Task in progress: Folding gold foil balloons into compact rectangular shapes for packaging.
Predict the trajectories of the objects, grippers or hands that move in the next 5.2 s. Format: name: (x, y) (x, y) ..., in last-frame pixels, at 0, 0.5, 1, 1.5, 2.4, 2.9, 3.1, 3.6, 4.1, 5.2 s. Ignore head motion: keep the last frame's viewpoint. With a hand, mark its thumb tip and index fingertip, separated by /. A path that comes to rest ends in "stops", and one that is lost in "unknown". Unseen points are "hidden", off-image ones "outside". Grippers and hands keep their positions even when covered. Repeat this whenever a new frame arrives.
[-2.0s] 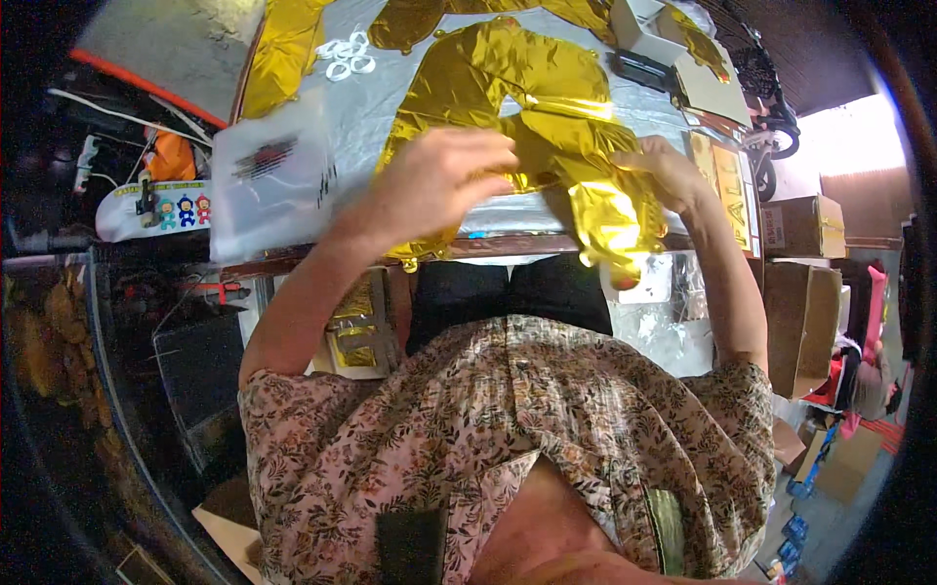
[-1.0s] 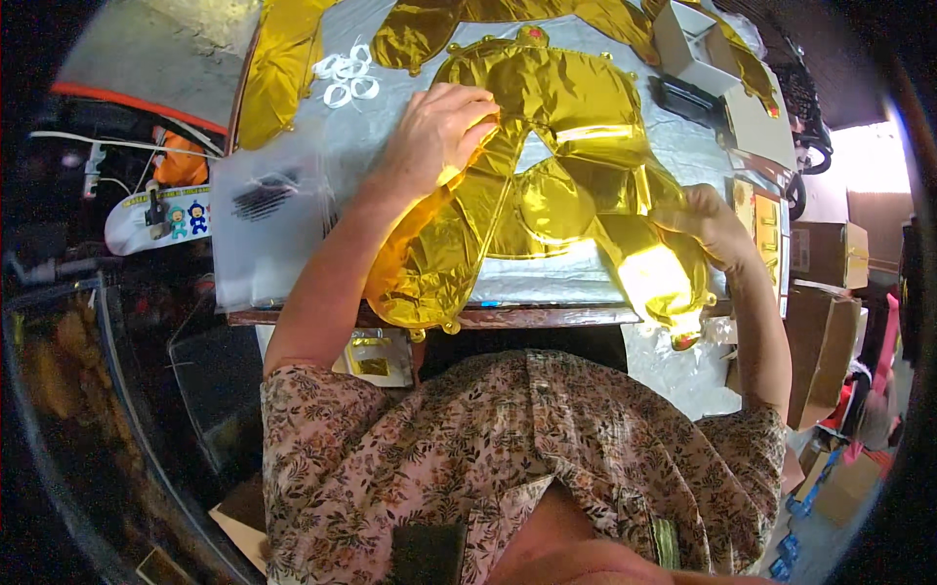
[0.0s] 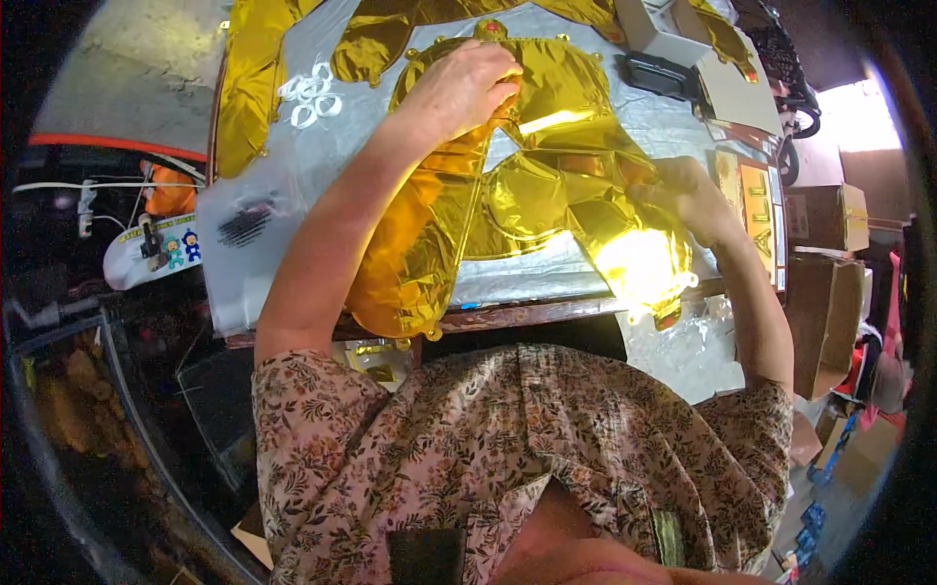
gold foil letter A balloon: (512, 167) (523, 172) (525, 171) (518, 168) (464, 180) (473, 178) (474, 177) (454, 176) (468, 173) (470, 177)
left hand: (513, 86)/(513, 70) (516, 90)/(512, 69) (537, 129)/(540, 73) (538, 138)/(541, 70) (498, 100)/(510, 64) (494, 80)/(506, 52) (492, 79)/(506, 52) (491, 98)/(511, 63) (523, 48)/(496, 14) (511, 57)/(532, 40)
right hand: (632, 192)/(627, 189) (667, 189)/(682, 170) (640, 196)/(670, 192) (651, 197)/(665, 187) (486, 189)/(488, 161) (588, 132)/(553, 101) (578, 130)/(546, 102) (571, 128)/(541, 105) stops

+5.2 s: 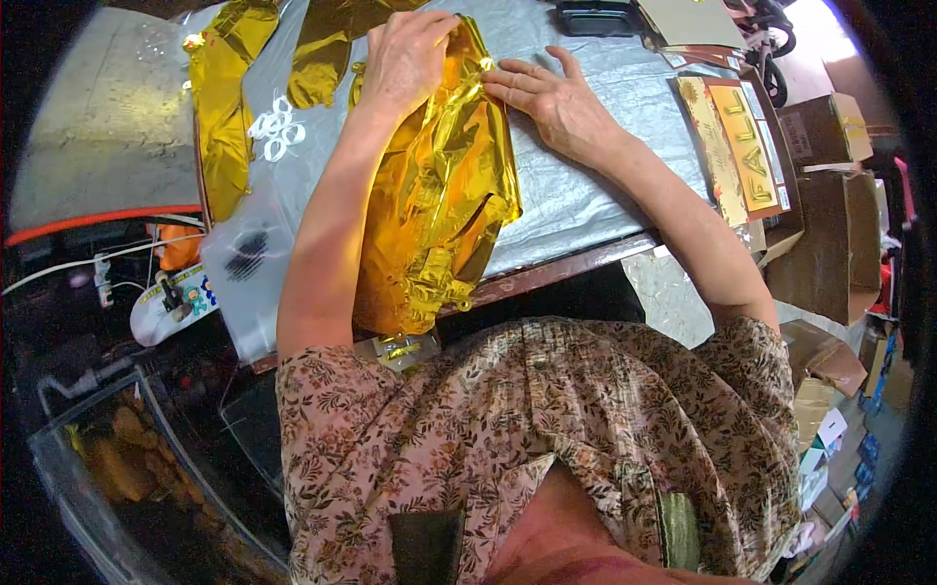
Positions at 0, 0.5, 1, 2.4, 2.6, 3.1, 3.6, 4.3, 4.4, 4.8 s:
gold foil letter A balloon: (439, 167) (437, 171) (446, 174) (419, 191) (421, 188) (439, 191) (447, 194) (453, 192) (450, 191) (453, 176)
left hand: (447, 43)/(461, 22) (470, 55)/(474, 35) (475, 57)/(469, 34) (504, 236)/(501, 225) (515, 237)/(513, 226) (514, 181)/(511, 167) (484, 89)/(487, 73) (495, 98)/(488, 67) (496, 101)/(489, 70) (500, 106)/(494, 74)
right hand: (524, 100)/(488, 80) (523, 101)/(487, 79) (511, 103)/(484, 78) (521, 136)/(493, 115) (521, 136)/(492, 116) (531, 129)/(492, 110) (533, 135)/(490, 116) (578, 213)/(525, 176) (587, 231)/(530, 191) (551, 76)/(501, 64)

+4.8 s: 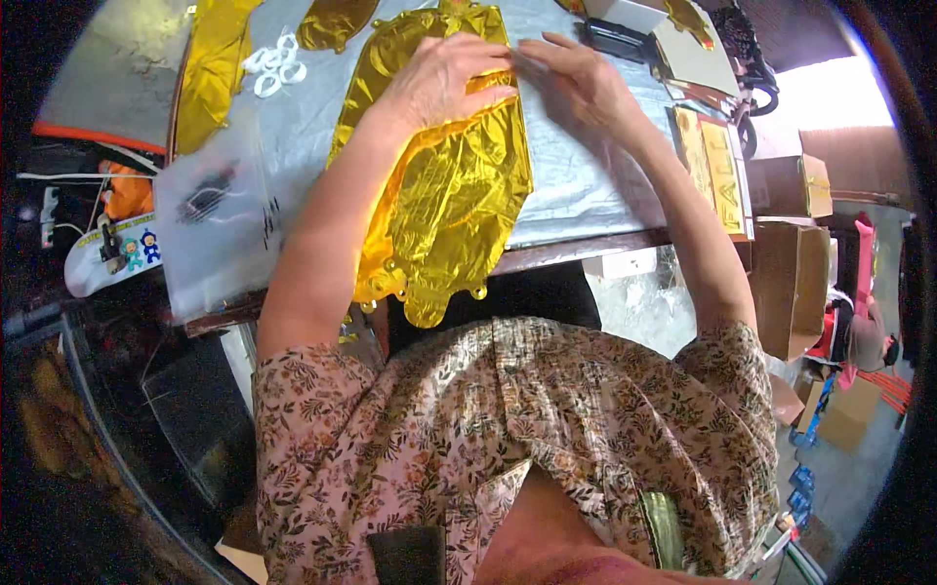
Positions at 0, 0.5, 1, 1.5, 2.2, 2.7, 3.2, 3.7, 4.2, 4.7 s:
gold foil letter A balloon: (442, 152) (439, 160) (443, 157) (439, 152) (449, 142) (465, 124) (463, 132) (471, 129) (470, 128) (466, 123)
left hand: (507, 94)/(508, 64) (507, 96)/(508, 66) (512, 94)/(511, 64) (505, 91)/(509, 61) (518, 87)/(518, 57) (534, 78)/(533, 51) (535, 79)/(532, 50) (528, 60)/(530, 47) (530, 59)/(534, 43) (520, 53)/(530, 44)
right hand: (561, 78)/(520, 55) (524, 46)/(499, 19) (533, 24)/(512, 0) (530, 115)/(533, 130) (522, 118)/(531, 134) (561, 72)/(554, 59) (533, 28)/(521, 5) (556, 90)/(538, 56) (586, 191)/(548, 164) (534, 95)/(519, 74)

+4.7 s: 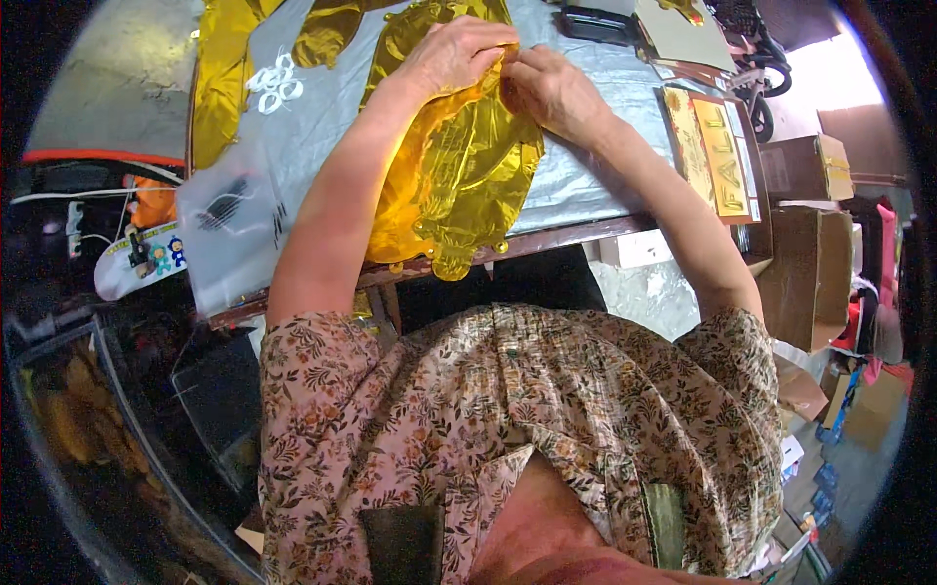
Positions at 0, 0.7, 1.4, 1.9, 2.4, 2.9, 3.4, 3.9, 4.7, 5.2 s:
gold foil letter A balloon: (457, 123) (458, 133) (451, 136) (433, 124) (430, 121) (431, 124) (437, 122) (475, 120) (448, 129) (468, 126)
left hand: (502, 50)/(513, 40) (476, 115)/(474, 86) (480, 112)/(477, 82) (412, 109)/(345, 99) (412, 95)/(359, 100) (417, 99)/(396, 87) (408, 75)/(400, 69) (411, 52)/(418, 52) (411, 117)/(409, 102) (421, 92)/(433, 75)
right hand: (519, 90)/(502, 71) (509, 45)/(498, 37) (488, 69)/(467, 54) (462, 93)/(448, 69) (458, 98)/(435, 79) (456, 102)/(435, 87) (459, 105)/(427, 86) (477, 102)/(443, 84) (463, 113)/(430, 97) (471, 109)/(455, 98)

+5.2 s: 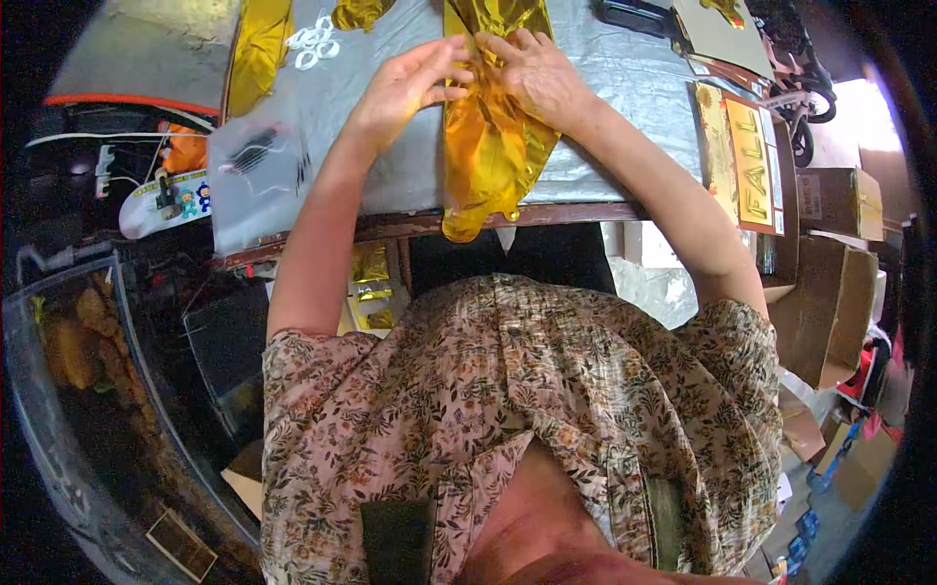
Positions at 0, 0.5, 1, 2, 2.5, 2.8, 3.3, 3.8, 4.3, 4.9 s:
left hand: (449, 58)/(464, 45) (468, 81)/(469, 43) (485, 92)/(483, 52) (487, 55)/(490, 36) outside outside (470, 11)/outside (478, 24)/outside (482, 32)/outside (491, 57)/(511, 31)
right hand: (500, 81)/(485, 69) (505, 76)/(498, 69) (518, 51)/(513, 37) (516, 73)/(531, 63) (519, 76)/(531, 67) (521, 74)/(531, 65) (519, 73)/(528, 61) (518, 71)/(512, 60) (522, 71)/(514, 60) (516, 108)/(477, 86)

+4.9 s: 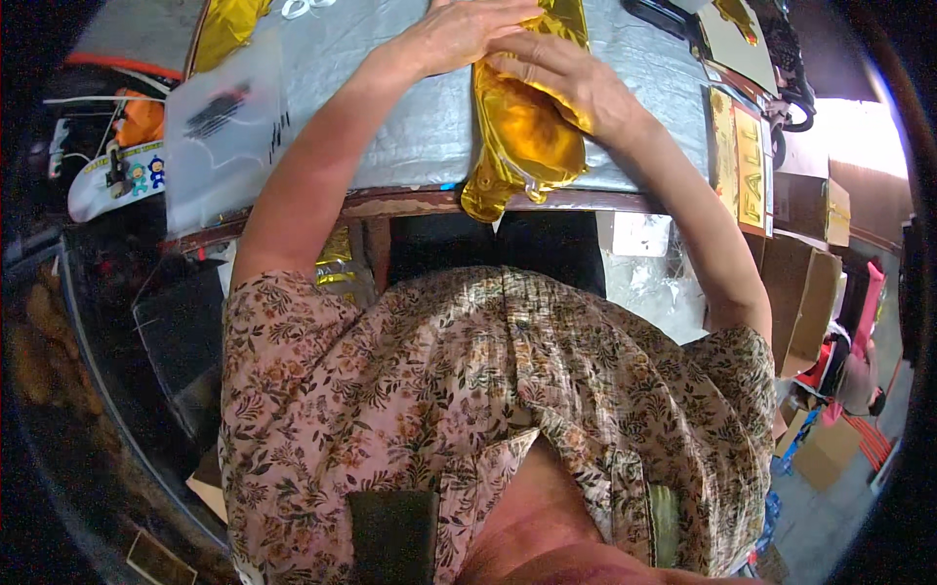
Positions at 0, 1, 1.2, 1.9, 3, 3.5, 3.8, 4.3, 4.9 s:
left hand: (511, 28)/(534, 6) (499, 38)/(525, 22) (503, 41)/(529, 23) (507, 41)/(531, 18) (551, 109)/(567, 88) (561, 111)/(585, 78) (559, 110)/(584, 76) (560, 94)/(581, 61) (539, 38)/outside
right hand: (536, 85)/(497, 56) (556, 199)/(485, 188) (551, 157)/(498, 126) (563, 117)/(548, 93) (507, 32)/(467, 20) outside outside (609, 32)/(593, 6) (573, 83)/(554, 66)

